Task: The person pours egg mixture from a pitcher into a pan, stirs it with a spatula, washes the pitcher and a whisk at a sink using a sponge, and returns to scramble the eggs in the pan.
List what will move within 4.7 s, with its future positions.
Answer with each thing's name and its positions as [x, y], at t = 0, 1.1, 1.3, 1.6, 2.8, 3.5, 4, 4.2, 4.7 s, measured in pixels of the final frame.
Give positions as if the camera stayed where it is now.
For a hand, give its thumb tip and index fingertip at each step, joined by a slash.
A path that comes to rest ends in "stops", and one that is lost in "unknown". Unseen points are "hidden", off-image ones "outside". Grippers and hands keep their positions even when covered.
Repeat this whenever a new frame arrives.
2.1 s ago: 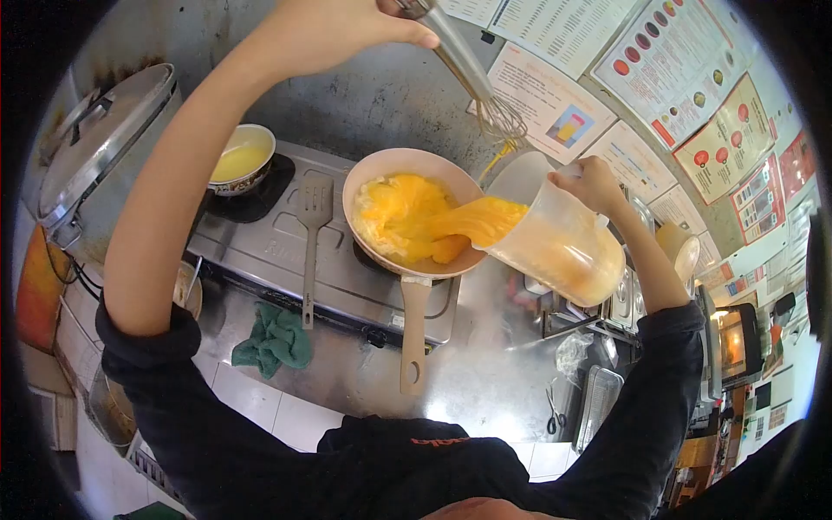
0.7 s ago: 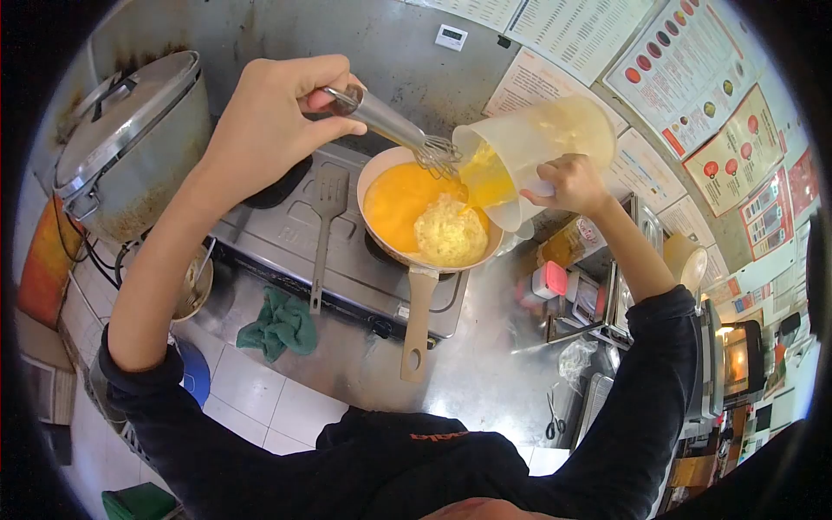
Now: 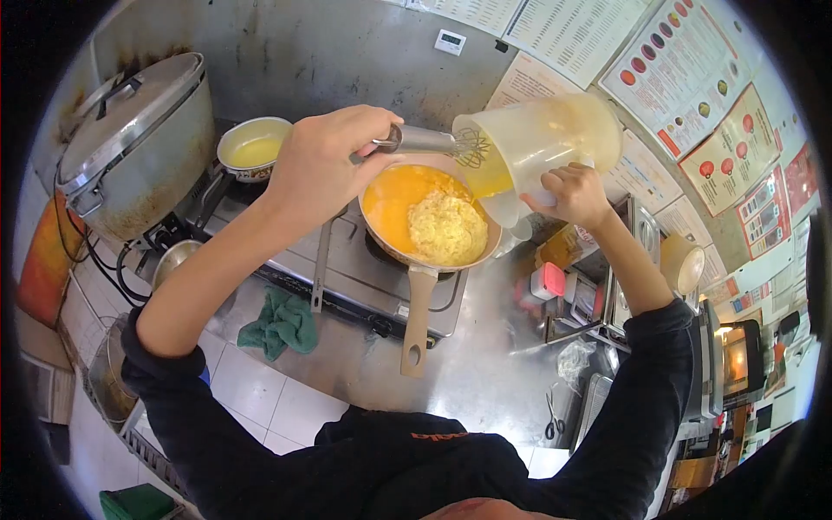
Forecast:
translucent plastic pitcher: [536, 149] [571, 297] [559, 307] [533, 296] stops
metal whisk: [435, 142] [574, 306] stops
gray slotted spatula: [322, 247] [322, 247] [322, 247] [328, 238] [452, 238] [438, 188] [488, 180] [455, 170] [438, 211]
left hand: [392, 161]/[383, 136] [581, 266]/[604, 237] [303, 285]/[287, 283] [320, 291]/[329, 306] [417, 339]/[426, 338] [388, 342]/[397, 338] [392, 320]/[402, 327] stops
right hand: [529, 197]/[556, 194] [608, 312]/[601, 318] [594, 329]/[587, 333] [593, 356]/[596, 357] [513, 256]/[498, 242] [458, 216]/[453, 194] [519, 203]/[522, 195] [492, 192]/[491, 184] [496, 220]/[478, 205]

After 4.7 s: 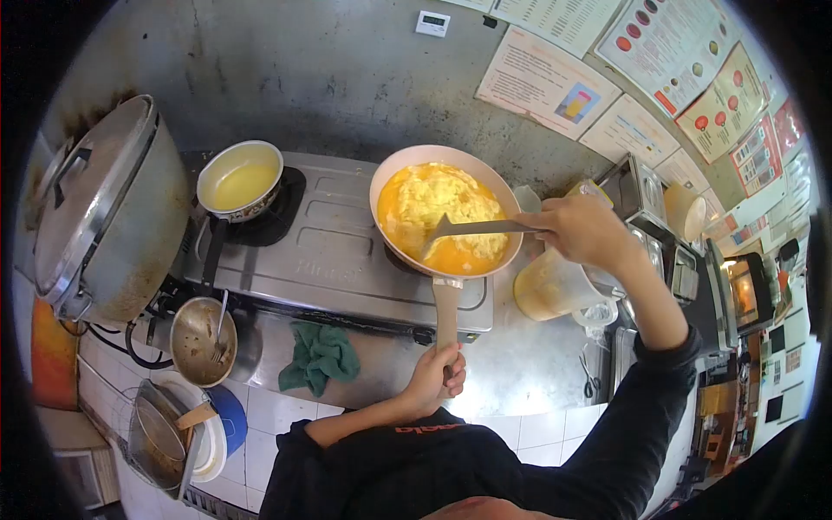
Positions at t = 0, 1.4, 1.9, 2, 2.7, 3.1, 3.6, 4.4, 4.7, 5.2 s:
gray slotted spatula: [478, 227] [499, 210] [510, 231] [508, 215] [510, 189] [479, 248] [461, 190] [449, 243] [432, 209] [495, 164]
right hand: [546, 237]/[525, 222] [581, 217]/[565, 204] [563, 263]/[549, 244] [557, 245]/[544, 228] [594, 204]/[576, 191] [536, 288]/[521, 264] [486, 218]/[480, 209] [491, 284]/[483, 261] [449, 252]/[452, 246] [537, 195]/[534, 187]

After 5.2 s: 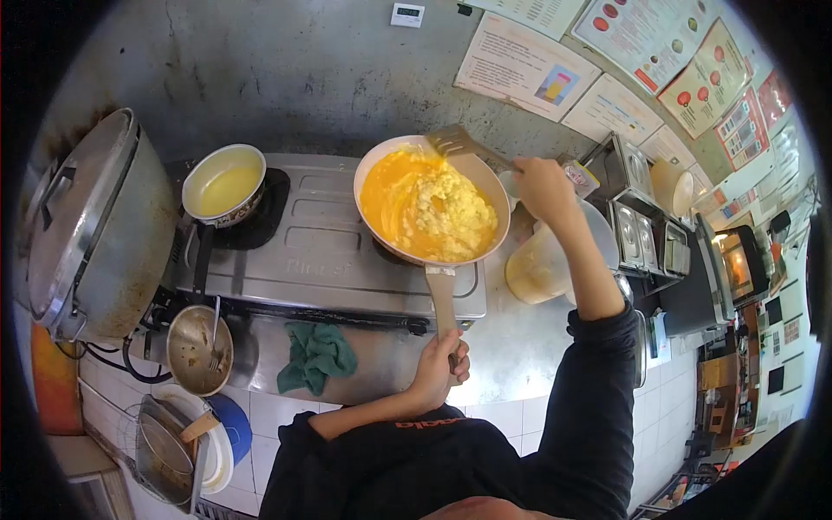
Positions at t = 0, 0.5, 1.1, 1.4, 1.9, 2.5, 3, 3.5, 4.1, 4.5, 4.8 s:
gray slotted spatula: [477, 149] [443, 155] [474, 209] [482, 231] [492, 190] [490, 205] [493, 214] [443, 167] [472, 237] [445, 181] [453, 164]
right hand: [521, 177]/[518, 169] [492, 181]/[490, 164] [543, 209]/[516, 194] [552, 229]/[534, 221] [535, 213]/[517, 196] [566, 200]/[547, 184] [536, 245]/[528, 226] [474, 192]/[469, 182] [523, 264]/[510, 247] [472, 207]/[475, 207] [492, 174]/[488, 173]

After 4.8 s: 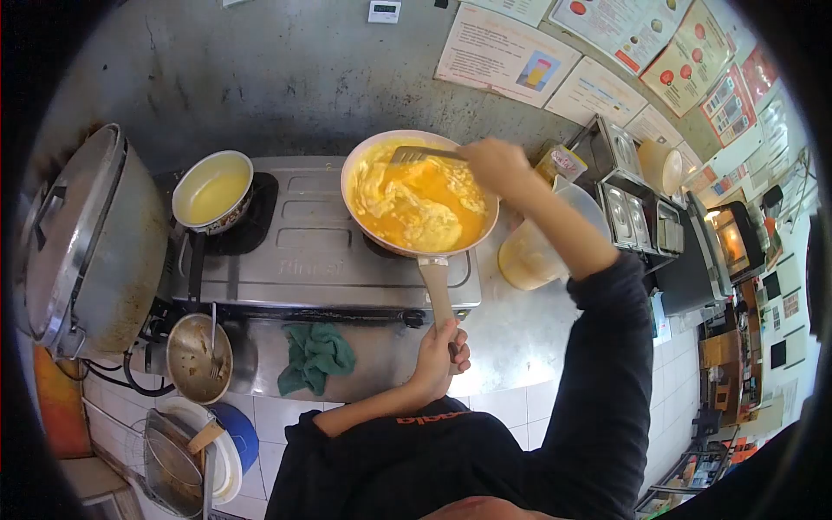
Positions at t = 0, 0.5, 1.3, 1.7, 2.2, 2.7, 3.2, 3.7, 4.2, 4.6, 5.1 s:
gray slotted spatula: [437, 153] [439, 220] [437, 153] [454, 149] [431, 196] [486, 217] [474, 167] [454, 155] [485, 211] [455, 169] [478, 164]
right hand: [476, 161]/[473, 160] [493, 239]/[484, 232] [472, 167]/[472, 172] [490, 173]/[489, 162] [503, 206]/[479, 188] [554, 221]/[528, 208] [512, 179]/[498, 168] [528, 153]/[508, 142] [545, 237]/[522, 219] [496, 190]/[477, 175] [553, 164]/[529, 152]

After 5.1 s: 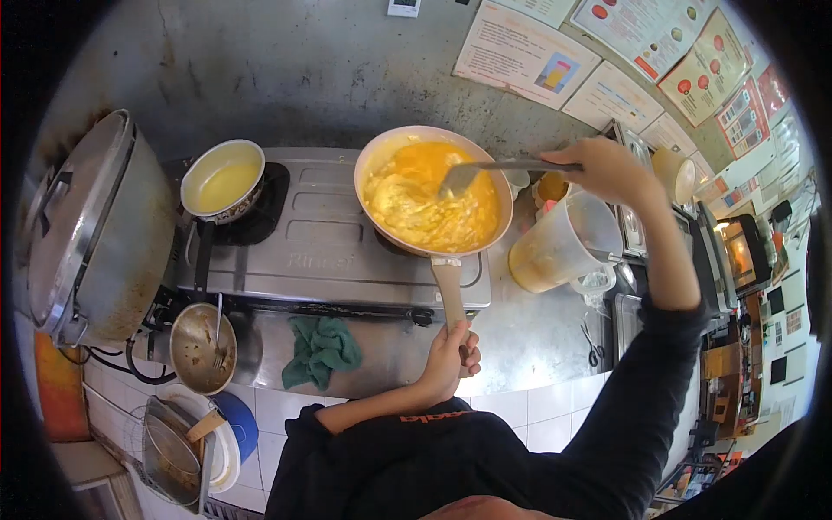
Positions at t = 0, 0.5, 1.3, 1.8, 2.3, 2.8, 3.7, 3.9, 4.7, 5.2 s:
gray slotted spatula: [498, 165] [470, 200] [497, 196] [423, 196] [456, 152] [463, 149] [503, 210] [512, 219] [470, 140] [499, 217]
right hand: [574, 169]/[549, 156] [526, 234]/[507, 211] [571, 198]/[552, 181] [462, 231]/[464, 227] [498, 169]/[498, 170] [497, 173]/[497, 159] [580, 217]/[553, 197] [579, 232]/[555, 219] [529, 145]/[511, 127] [557, 236]/[541, 227]

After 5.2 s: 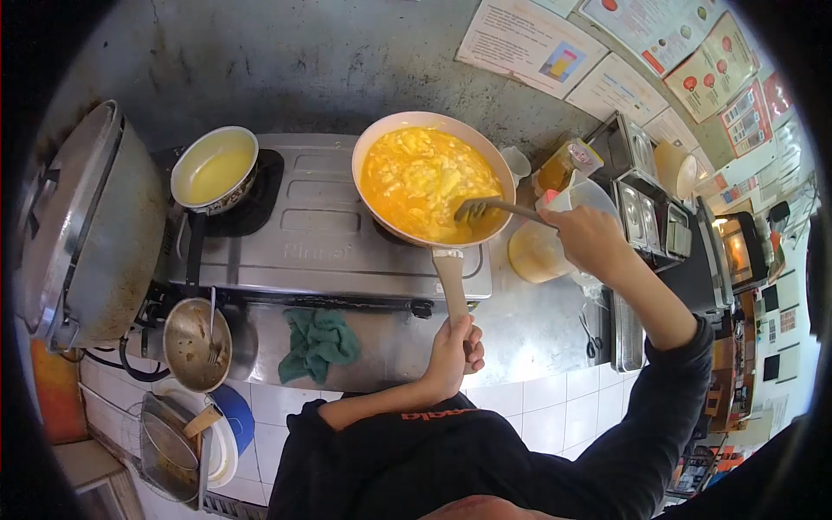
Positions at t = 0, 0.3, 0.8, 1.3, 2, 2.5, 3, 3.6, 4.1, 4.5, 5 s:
gray slotted spatula: [507, 208] [494, 170] [463, 139] [493, 209] [454, 142] [473, 217] [424, 163] [452, 172] [418, 164] [464, 128] [457, 130]
right hand: [566, 230]/[550, 220] [541, 192]/[529, 181] [520, 159]/[503, 145] [558, 233]/[536, 217] [503, 158]/[489, 149] [532, 234]/[515, 217] [454, 194]/[457, 196] [526, 182]/[518, 176] [437, 209]/[439, 204] [507, 150]/[509, 155] [506, 157]/[502, 143]

